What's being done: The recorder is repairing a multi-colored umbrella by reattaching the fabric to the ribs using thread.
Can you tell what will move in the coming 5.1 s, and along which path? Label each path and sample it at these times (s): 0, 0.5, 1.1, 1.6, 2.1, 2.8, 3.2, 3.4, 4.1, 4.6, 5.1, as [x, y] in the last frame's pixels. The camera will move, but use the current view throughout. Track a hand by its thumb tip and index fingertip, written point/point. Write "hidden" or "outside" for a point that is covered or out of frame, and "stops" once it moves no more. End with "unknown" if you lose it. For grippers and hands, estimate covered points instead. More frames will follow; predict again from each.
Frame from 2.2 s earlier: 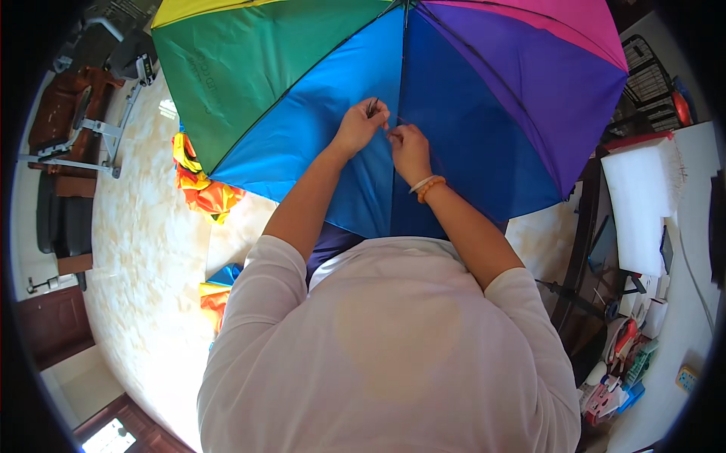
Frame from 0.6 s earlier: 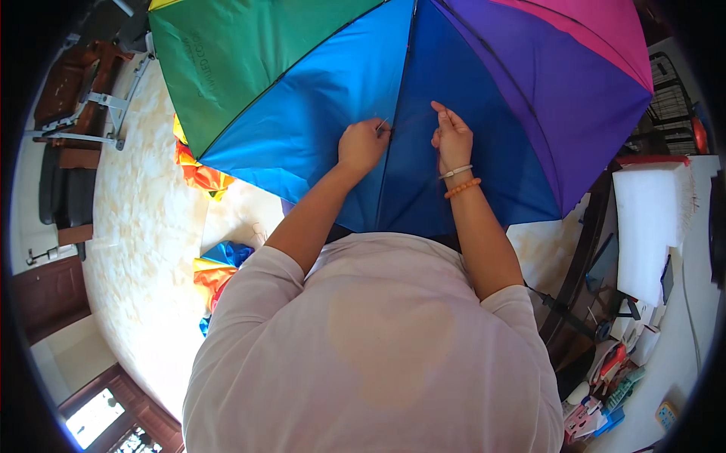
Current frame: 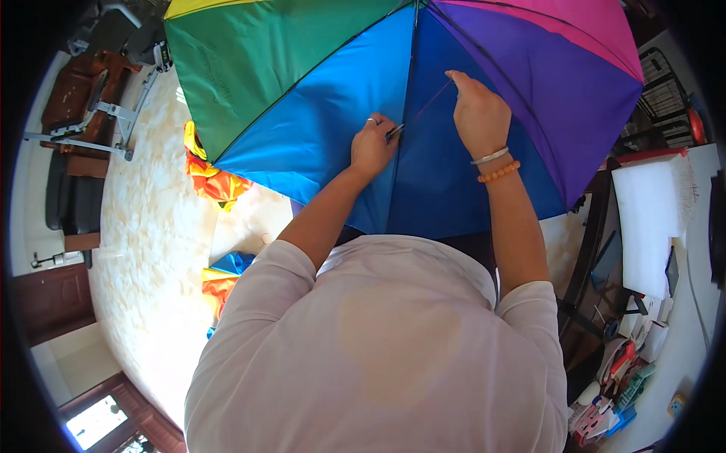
rainbow umbrella: [408, 66] [404, 64] [401, 60] [396, 69] [400, 70] [406, 68] [405, 69] [404, 72] [406, 66] [410, 50] [413, 24]
small metal thread snips: [394, 133] [367, 114] [361, 114] [363, 114] [367, 114] [384, 129] [386, 127] [391, 127] [387, 141] [376, 106] [365, 71]
needle with red thread: [448, 77] [469, 120] [397, 132] [667, 243] [556, 202] [433, 79] [423, 78] [404, 60] [344, 44] [479, 80] [585, 143]
left hand: [398, 136]/[399, 131] [386, 120]/[388, 121] [380, 115]/[381, 115] [378, 118]/[380, 119] [381, 113]/[383, 115] [390, 139]/[386, 144] [390, 138]/[388, 137] [395, 133]/[392, 130] [381, 148]/[384, 132] [379, 140]/[381, 125] [353, 72]/[351, 70]
right hand: [461, 88]/[458, 75] [484, 121]/[475, 103] [398, 146]/[397, 139] [647, 275]/[655, 268] [555, 212]/[561, 201] [439, 84]/[430, 77] [435, 84]/[426, 74] [422, 66]/[414, 62] [376, 50]/[366, 47] [634, 148]/[644, 120] [597, 176]/[582, 145]

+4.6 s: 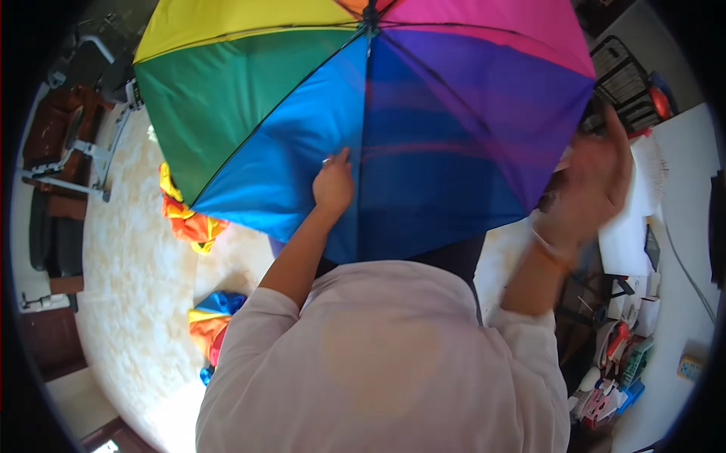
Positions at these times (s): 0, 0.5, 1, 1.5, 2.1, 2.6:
rainbow umbrella: [368, 79] [370, 53] [365, 62] stops
small metal thread snips: [340, 136] [327, 103] hidden hidden hidden [531, 248]
needle with red thread: [433, 103] [543, 148] [442, 143] [495, 168] [604, 320] hidden
left hand: [346, 169]/[346, 155] [316, 105]/[314, 103] [375, 128]/[374, 113] [438, 176]/[437, 177] [572, 289]/[584, 272] [535, 267]/[534, 266]
right hand: [590, 145]/[598, 116] [558, 176]/[540, 149] [442, 148]/[427, 140] [512, 175]/[494, 160] [642, 313]/[632, 293] unknown

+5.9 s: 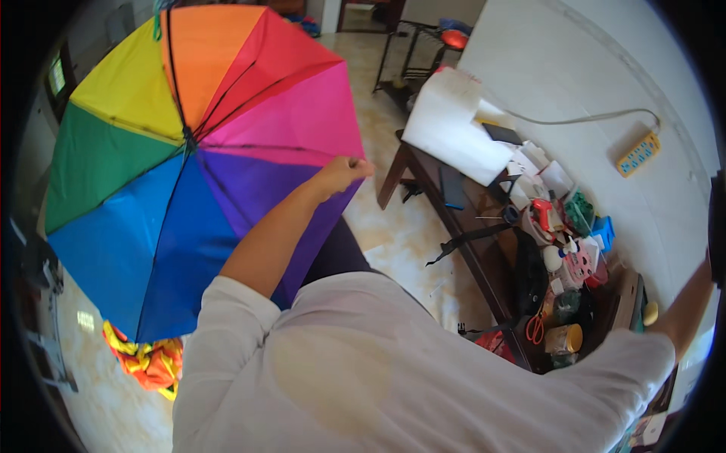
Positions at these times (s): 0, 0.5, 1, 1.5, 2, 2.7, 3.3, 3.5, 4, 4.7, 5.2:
rainbow umbrella: [198, 159] [187, 177] [199, 170] stops
small metal thread snips: [354, 164] [282, 203] [224, 239] [223, 235] [223, 235] [191, 208] [189, 210] [187, 209] stops
needle with red thread: hidden hidden [269, 214] [266, 208] [266, 219] [209, 196] [211, 196] [207, 192] [221, 179] [219, 182] [210, 193]
left hand: [359, 163]/[358, 165] [248, 238]/[231, 238] [228, 246]/[221, 246] [224, 243]/[221, 244] [222, 239]/[218, 244] [202, 200]/[205, 199] [201, 202]/[205, 202] [201, 201]/[205, 201] [194, 197]/[199, 198] [195, 197]/[198, 198] [204, 196]/[205, 197]
right hand: [702, 198]/[703, 190] [383, 201]/[378, 200] [278, 215]/[274, 217] [275, 210]/[271, 211] [271, 214]/[268, 217] [217, 197]/[215, 194] [219, 197]/[215, 194] [215, 193]/[211, 189] [225, 180]/[221, 178] [226, 182]/[222, 183] [216, 186]/[212, 186]

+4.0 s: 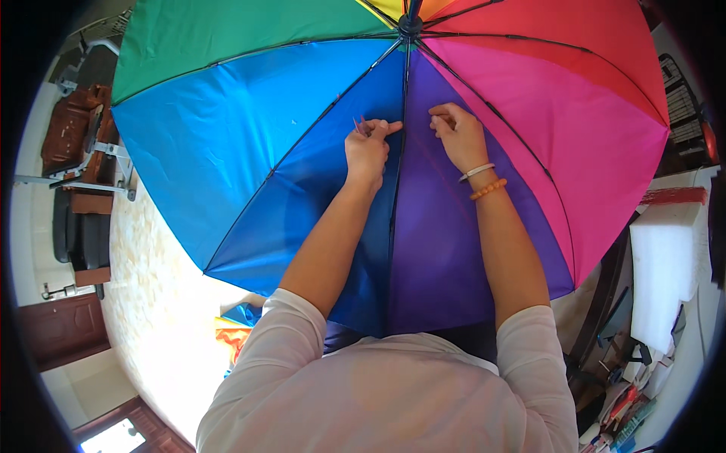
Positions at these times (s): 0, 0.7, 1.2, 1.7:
small metal thread snips: [362, 127] [362, 123] [369, 123] [379, 125]
needle with red thread: [431, 117] [427, 120] [406, 128] [463, 133]
left hand: [382, 121]/[387, 125] [383, 121]/[386, 123] [396, 127]/[397, 128] [407, 137]/[393, 130]
right hand: [435, 122]/[431, 115] [437, 127]/[429, 122] [419, 124]/[415, 120] [504, 128]/[508, 125]

